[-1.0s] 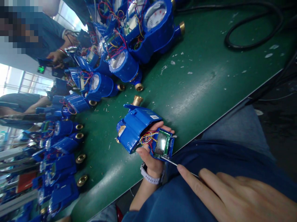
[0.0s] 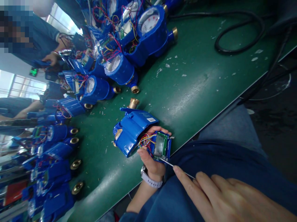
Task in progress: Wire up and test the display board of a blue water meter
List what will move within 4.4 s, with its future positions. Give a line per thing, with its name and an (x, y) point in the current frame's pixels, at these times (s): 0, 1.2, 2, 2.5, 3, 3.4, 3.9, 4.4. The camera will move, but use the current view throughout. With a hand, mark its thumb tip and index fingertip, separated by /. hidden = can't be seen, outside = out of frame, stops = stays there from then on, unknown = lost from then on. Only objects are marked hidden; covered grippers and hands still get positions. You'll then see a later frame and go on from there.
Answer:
thin metal screwdriver: (174, 166) hidden hidden hidden hidden hidden hidden (182, 167)
left hand: (138, 150)/(159, 130) (132, 151)/(153, 129) (130, 147)/(157, 130) (133, 149)/(159, 132) (136, 151)/(159, 133) (135, 149)/(159, 131) (133, 150)/(154, 130) (133, 154)/(149, 129)
right hand: (209, 187)/(178, 168) (194, 177)/(163, 159) unknown

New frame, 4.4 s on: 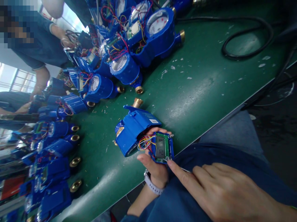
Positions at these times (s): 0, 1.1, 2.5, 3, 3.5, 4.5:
thin metal screwdriver: (186, 171) hidden hidden (182, 173) (181, 175) (178, 173)
left hand: (137, 155)/(154, 131) (139, 152)/(157, 133) (135, 149)/(160, 132) (137, 148)/(161, 133) (137, 150)/(158, 131) (139, 148)/(160, 131)
right hand: (203, 180)/(170, 163) (197, 180)/(167, 166) unknown

